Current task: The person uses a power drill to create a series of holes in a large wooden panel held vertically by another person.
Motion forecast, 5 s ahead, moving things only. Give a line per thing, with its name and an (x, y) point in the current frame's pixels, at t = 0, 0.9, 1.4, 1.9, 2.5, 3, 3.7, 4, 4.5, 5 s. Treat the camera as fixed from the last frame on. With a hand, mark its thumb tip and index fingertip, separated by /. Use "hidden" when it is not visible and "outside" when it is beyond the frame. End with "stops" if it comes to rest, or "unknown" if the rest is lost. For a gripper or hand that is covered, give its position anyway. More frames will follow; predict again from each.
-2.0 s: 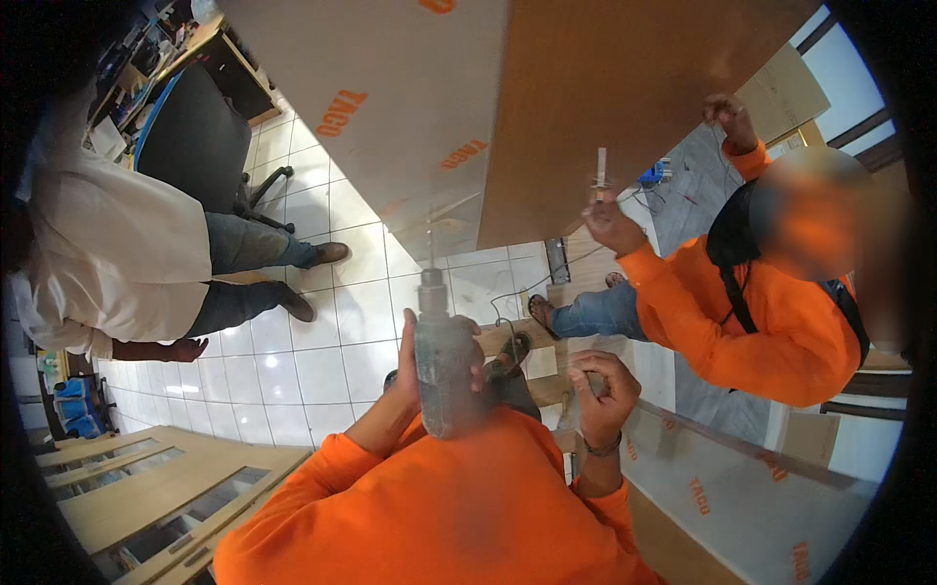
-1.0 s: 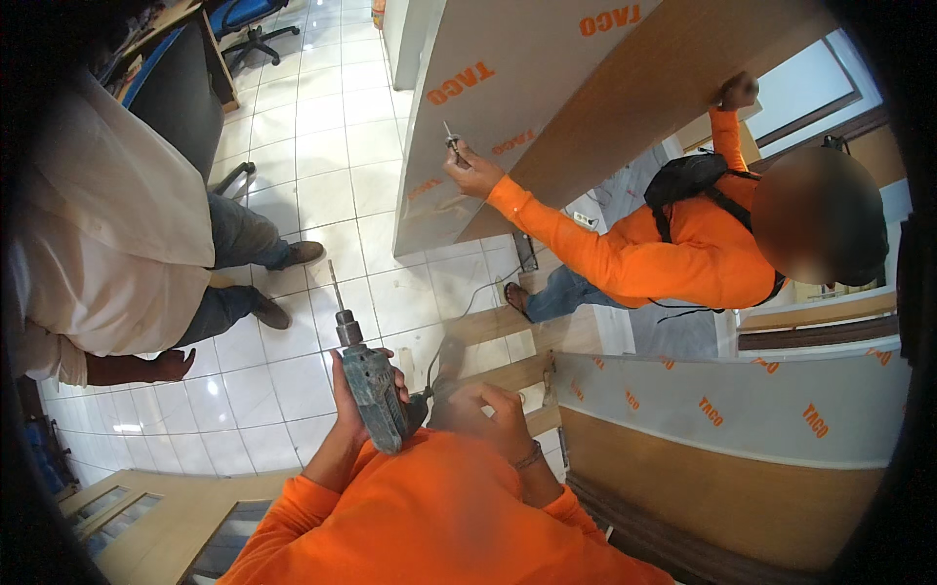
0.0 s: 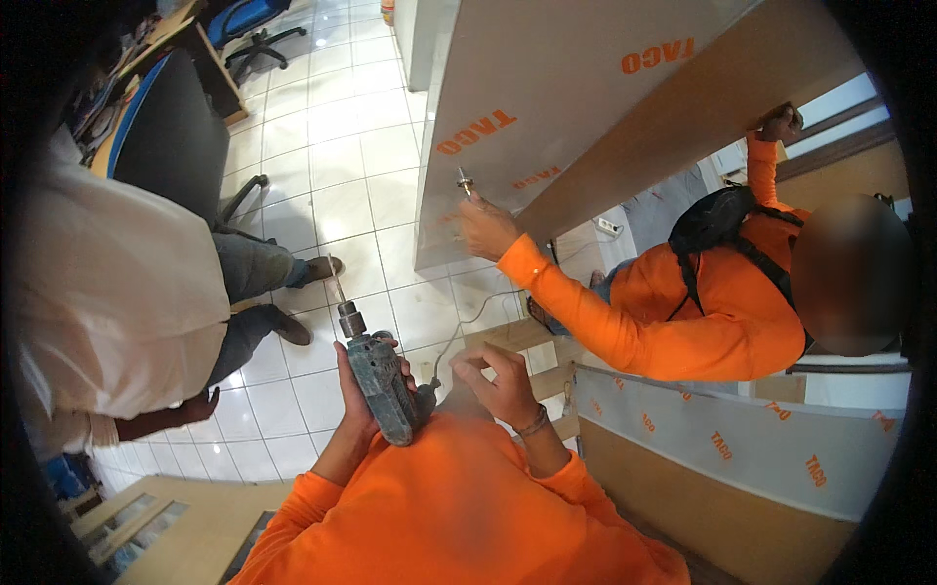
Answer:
teal corded power drill: (381, 383) (334, 332) (364, 326) (401, 347) (444, 314) (464, 288) (471, 276) (464, 274) (451, 379) (334, 290)
left hand: (333, 343)/(392, 346) (302, 282)/(358, 299) (332, 278)/(382, 293) (368, 313)/(414, 324) (441, 294)/(470, 292) (444, 259)/(487, 260) (441, 231)/(492, 248) (447, 228)/(488, 243) (434, 347)/(455, 342) (312, 271)/(354, 271)
right hand: (459, 365)/(462, 362) (356, 372)/(372, 340) (364, 378)/(405, 326) (398, 398)/(416, 360) (436, 358)/(434, 346) (449, 332)/(461, 314) (452, 335)/(464, 308) (447, 331)/(462, 304) (438, 405)/(445, 394) (425, 389)/(424, 377)

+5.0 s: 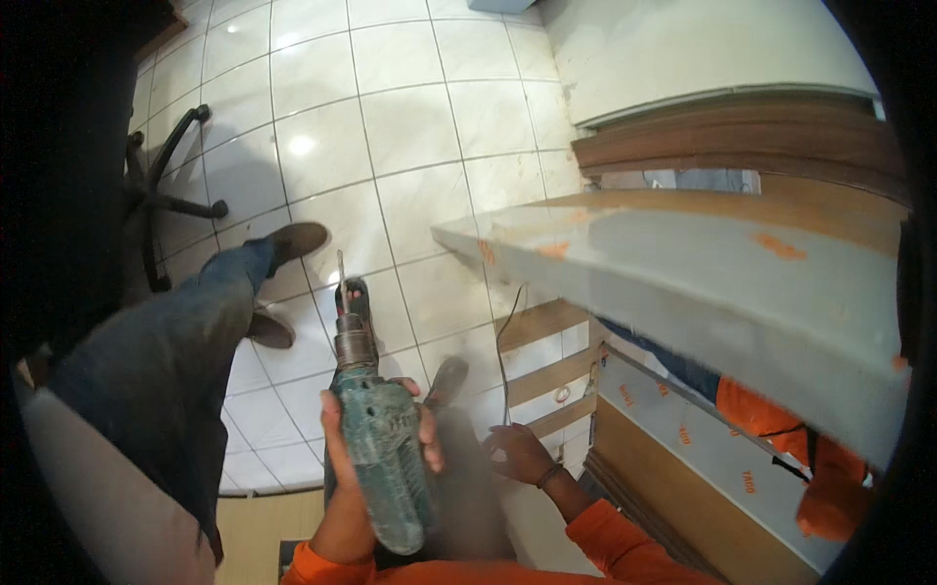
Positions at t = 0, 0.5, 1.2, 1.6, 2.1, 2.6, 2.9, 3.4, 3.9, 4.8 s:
teal corded power drill: (381, 446) (358, 98) hidden hidden hidden outside outside outside outside (759, 7)
left hand: (312, 392)/(409, 390) (312, 49)/(441, 69) unknown
right hand: (491, 462)/(488, 443) (541, 493)/(545, 485) (307, 331)/(285, 358) (283, 136)/(310, 171) unknown

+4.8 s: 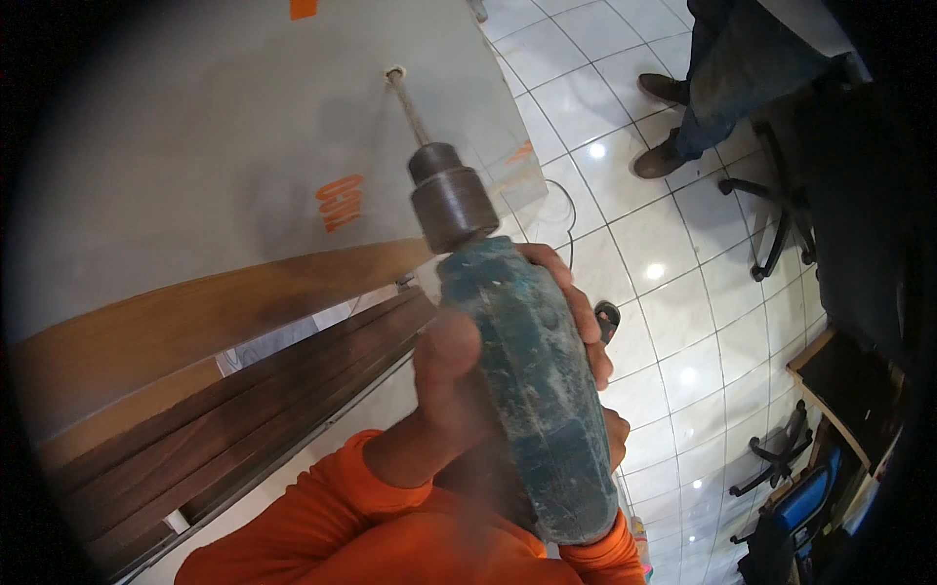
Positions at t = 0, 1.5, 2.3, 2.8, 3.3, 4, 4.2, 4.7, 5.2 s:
teal corded power drill: (520, 366) (507, 327) (484, 342) (527, 322) (482, 341) (490, 333) (483, 331) (492, 331) (490, 308)
left hand: (403, 335)/(551, 263) (372, 242)/(533, 230) (353, 258)/(522, 237) (389, 264)/(538, 217) (359, 263)/(516, 238) (365, 235)/(517, 228) (366, 262)/(509, 234) (349, 231)/(512, 212) (366, 201)/(506, 197)
right hand: (523, 435)/(543, 408) (511, 412)/(530, 391) (492, 425)/(518, 394) (523, 393)/(550, 369) (487, 416)/(513, 388) (481, 424)/(507, 395) (485, 402)/(508, 377) (490, 426)/(517, 399) (489, 400)/(514, 384)

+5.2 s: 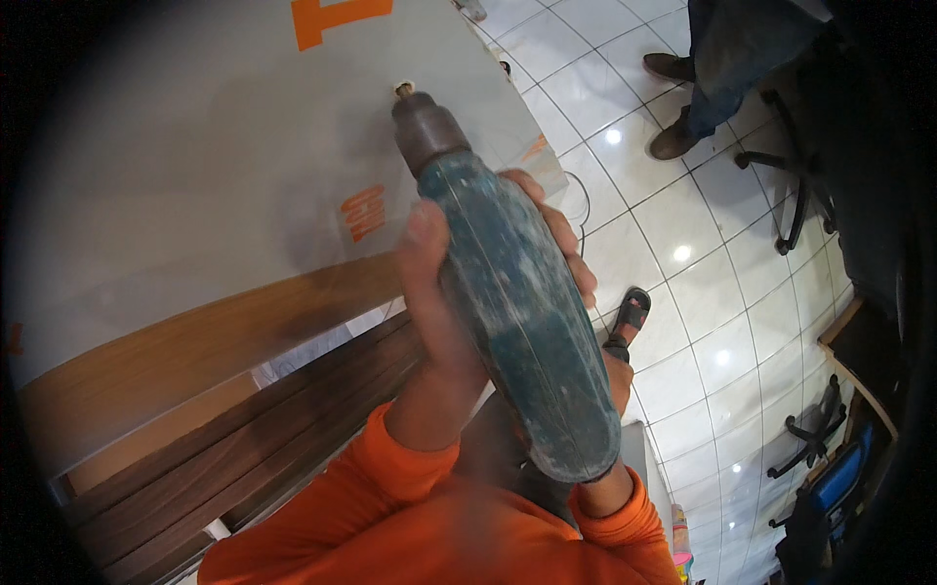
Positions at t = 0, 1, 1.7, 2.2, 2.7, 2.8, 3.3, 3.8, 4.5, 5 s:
teal corded power drill: (517, 300) (524, 347) (520, 307) (538, 315) (530, 317) (537, 317) (520, 335) (522, 313) (516, 317) (529, 346)
left hand: (391, 209)/(522, 193) (397, 270)/(539, 243) (390, 208)/(539, 204) (445, 231)/(544, 218) (399, 246)/(544, 212) (401, 249)/(547, 212) (388, 264)/(534, 231) (382, 235)/(535, 213) (372, 231)/(528, 220) (392, 273)/(543, 254)
right hand: (523, 390)/(547, 373) (523, 407)/(548, 386) (529, 390)/(546, 371) (534, 398)/(547, 379) (539, 395)/(561, 379) (540, 394)/(564, 378) (526, 407)/(550, 386) (519, 393)/(538, 374) (511, 401)/(532, 384) (513, 410)/(536, 390)

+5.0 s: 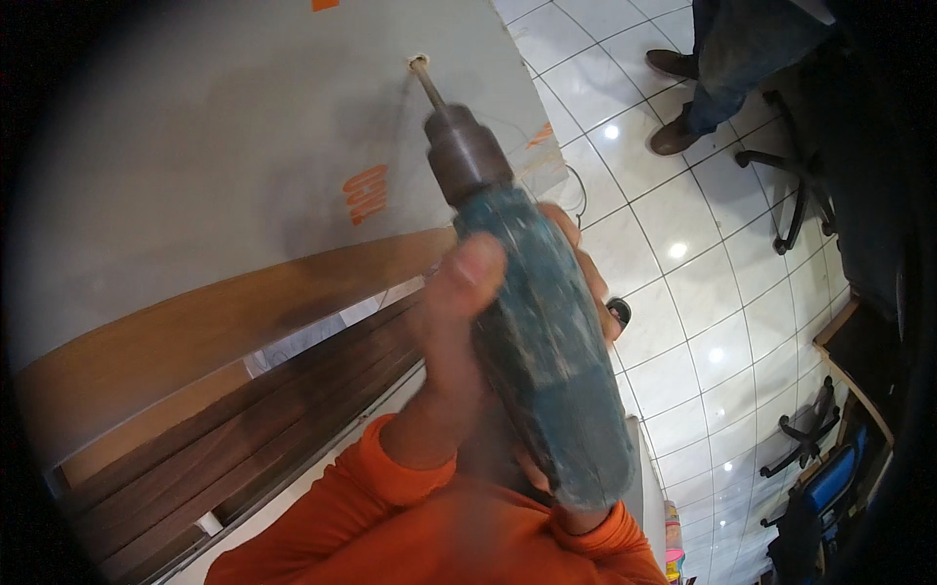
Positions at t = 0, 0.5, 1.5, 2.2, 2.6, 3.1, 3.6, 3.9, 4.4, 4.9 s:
teal corded power drill: (539, 325) (539, 302) (554, 306) (560, 335) (551, 311) (541, 275) (546, 293) (539, 305) (531, 286) (528, 295)
left hand: (401, 234)/(559, 224) (405, 208)/(549, 214) (403, 223)/(566, 199) (409, 262)/(574, 236) (400, 231)/(561, 212) (396, 165)/(548, 167) (399, 201)/(550, 183) (392, 225)/(549, 202) (381, 195)/(538, 173) (405, 205)/(550, 189)
right hand: (517, 396)/(541, 375) (513, 391)/(533, 363) (547, 411)/(571, 365) (541, 399)/(564, 363) (538, 397)/(555, 370) (529, 369)/(552, 344) (530, 376)/(557, 357) (534, 393)/(556, 368) (533, 362)/(555, 346) (531, 373)/(551, 352)

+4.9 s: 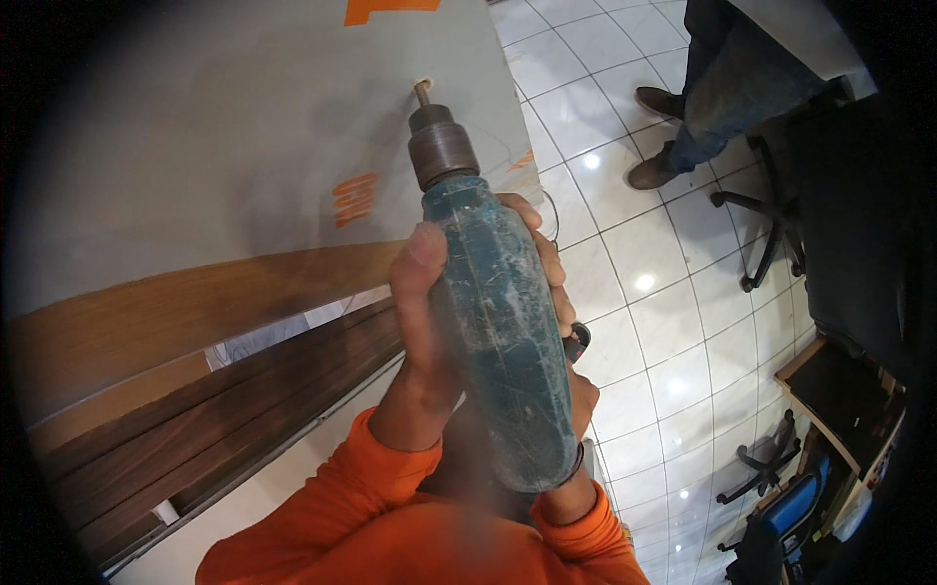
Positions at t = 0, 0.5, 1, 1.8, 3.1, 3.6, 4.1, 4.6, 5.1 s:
teal corded power drill: (495, 314) (506, 298) (510, 286) (511, 306) (508, 309) (529, 332) (530, 311) (538, 305) (543, 293)
left hand: (389, 221)/(524, 218) (383, 193)/(523, 194) (374, 189)/(522, 177) (409, 217)/(526, 217) (381, 209)/(519, 204) (437, 251)/(542, 249) (411, 233)/(542, 227) (405, 229)/(543, 224) (407, 198)/(544, 192)
right hand: (492, 389)/(512, 370) (500, 389)/(526, 364) (501, 381)/(528, 348) (494, 390)/(524, 350) (491, 396)/(518, 375) (499, 400)/(519, 382) (522, 389)/(541, 370) (518, 376)/(536, 357) (521, 378)/(539, 347)

